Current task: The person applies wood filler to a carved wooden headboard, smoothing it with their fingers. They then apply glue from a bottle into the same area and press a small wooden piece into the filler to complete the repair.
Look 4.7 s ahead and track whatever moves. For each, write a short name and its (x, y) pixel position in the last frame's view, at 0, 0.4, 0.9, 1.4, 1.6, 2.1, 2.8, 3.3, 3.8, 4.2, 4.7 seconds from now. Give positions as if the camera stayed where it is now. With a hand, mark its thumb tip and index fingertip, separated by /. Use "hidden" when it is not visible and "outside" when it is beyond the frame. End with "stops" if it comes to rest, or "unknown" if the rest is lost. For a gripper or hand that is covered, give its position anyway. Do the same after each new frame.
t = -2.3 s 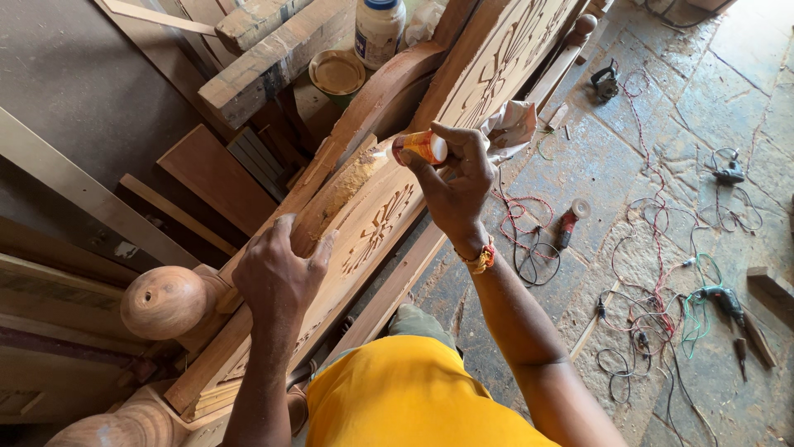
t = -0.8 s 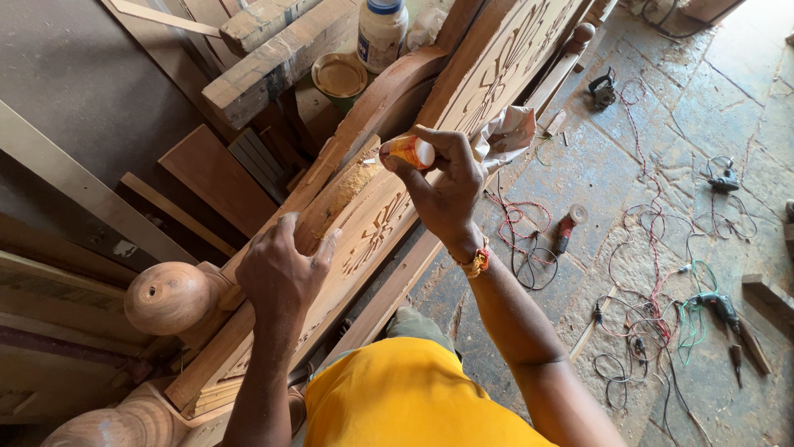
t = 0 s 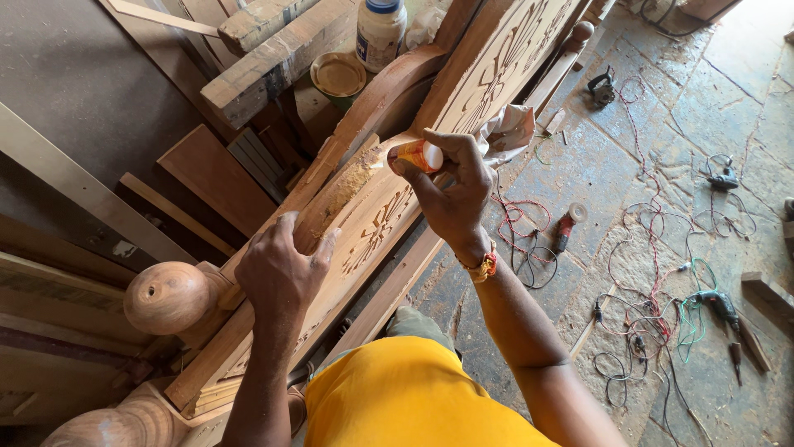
small orange glue bottle with white nozzle: (414, 156) (415, 155) (411, 162) (412, 161) (411, 158) (411, 157) (406, 158) (406, 152) (410, 149) (411, 151) (402, 166)

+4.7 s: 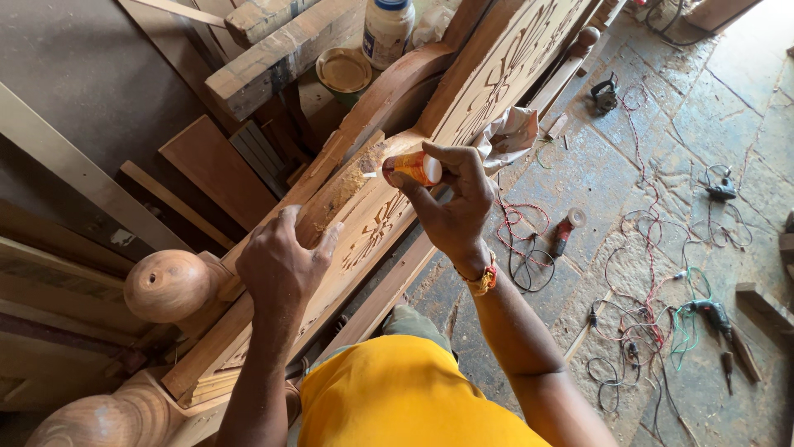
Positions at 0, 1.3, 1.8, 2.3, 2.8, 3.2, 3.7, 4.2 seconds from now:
small orange glue bottle with white nozzle: (411, 170) (382, 199) (376, 202) (386, 193) (388, 189) (391, 182) (386, 178) (383, 180)
right hand: (400, 176)/(427, 150) (373, 208)/(397, 179) (366, 212)/(392, 182) (377, 202)/(401, 174) (377, 197)/(401, 172) (382, 190)/(405, 163) (376, 187)/(401, 160) (372, 188)/(397, 162)

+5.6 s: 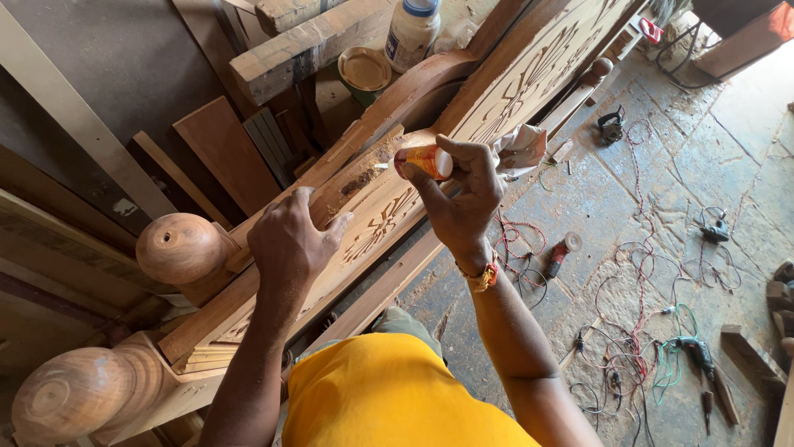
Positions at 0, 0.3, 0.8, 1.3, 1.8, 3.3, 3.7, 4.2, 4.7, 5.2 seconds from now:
small orange glue bottle with white nozzle: (423, 161) (422, 154) (399, 127) (364, 117) (357, 119) (356, 113) stops
left hand: (348, 217)/(308, 196) (346, 214)/(306, 189) (321, 194)/(277, 165) (295, 183)/(249, 153) (288, 186)/(239, 157) stops
right hand: (412, 167)/(439, 143) (412, 158)/(437, 135) (391, 129)/(415, 102) (355, 117)/(374, 92) (346, 119)/(365, 93) (343, 114)/(364, 87) (338, 117)/(359, 88) (334, 119)/(355, 87) (340, 117)/(361, 87) (339, 115)/(360, 86)

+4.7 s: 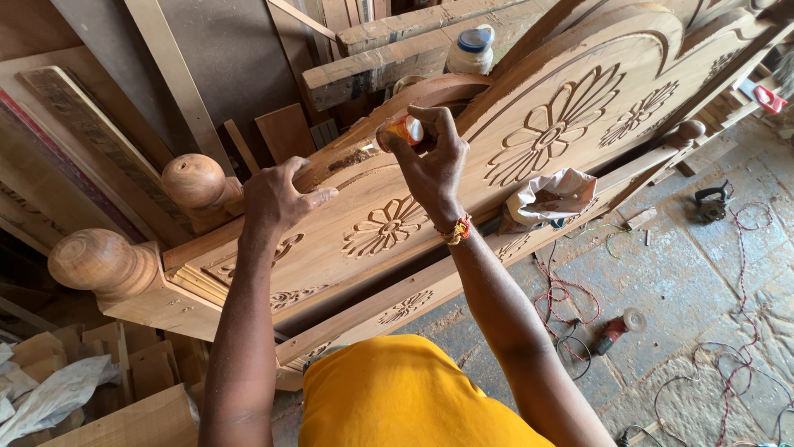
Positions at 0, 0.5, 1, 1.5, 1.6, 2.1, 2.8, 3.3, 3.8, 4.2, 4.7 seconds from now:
right hand: (384, 133)/(408, 111) (385, 132)/(409, 110) (386, 132)/(410, 111) (387, 131)/(410, 110) (386, 131)/(410, 110) (389, 135)/(414, 114) (393, 136)/(419, 115) (391, 136)/(417, 115) (383, 139)/(409, 116) (371, 138)/(396, 114) (368, 140)/(393, 114)

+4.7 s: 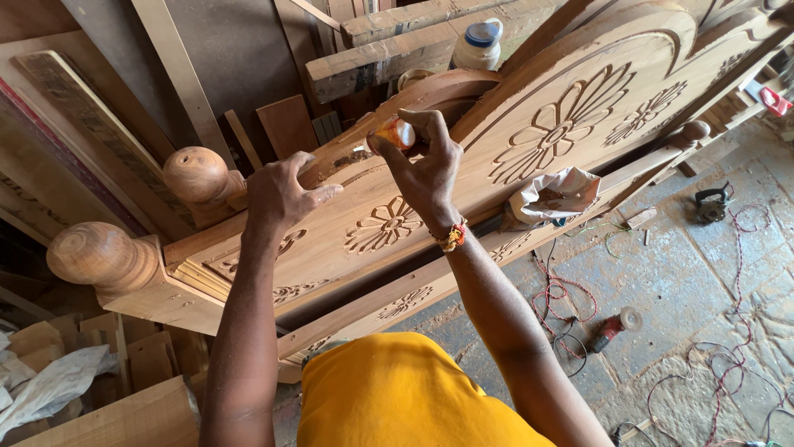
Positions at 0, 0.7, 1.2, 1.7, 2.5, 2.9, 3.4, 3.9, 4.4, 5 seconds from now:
small orange glue bottle with white nozzle: (391, 135) (387, 140) (395, 137) (397, 136) (397, 136) (398, 135) (419, 137) (416, 138) (425, 137) (433, 136)
right hand: (372, 139)/(398, 113) (371, 142)/(397, 118) (384, 138)/(407, 116) (385, 136)/(410, 114) (381, 137)/(407, 114) (384, 135)/(409, 114) (406, 137)/(431, 117) (403, 137)/(428, 116) (411, 135)/(436, 116) (427, 133)/(451, 117)

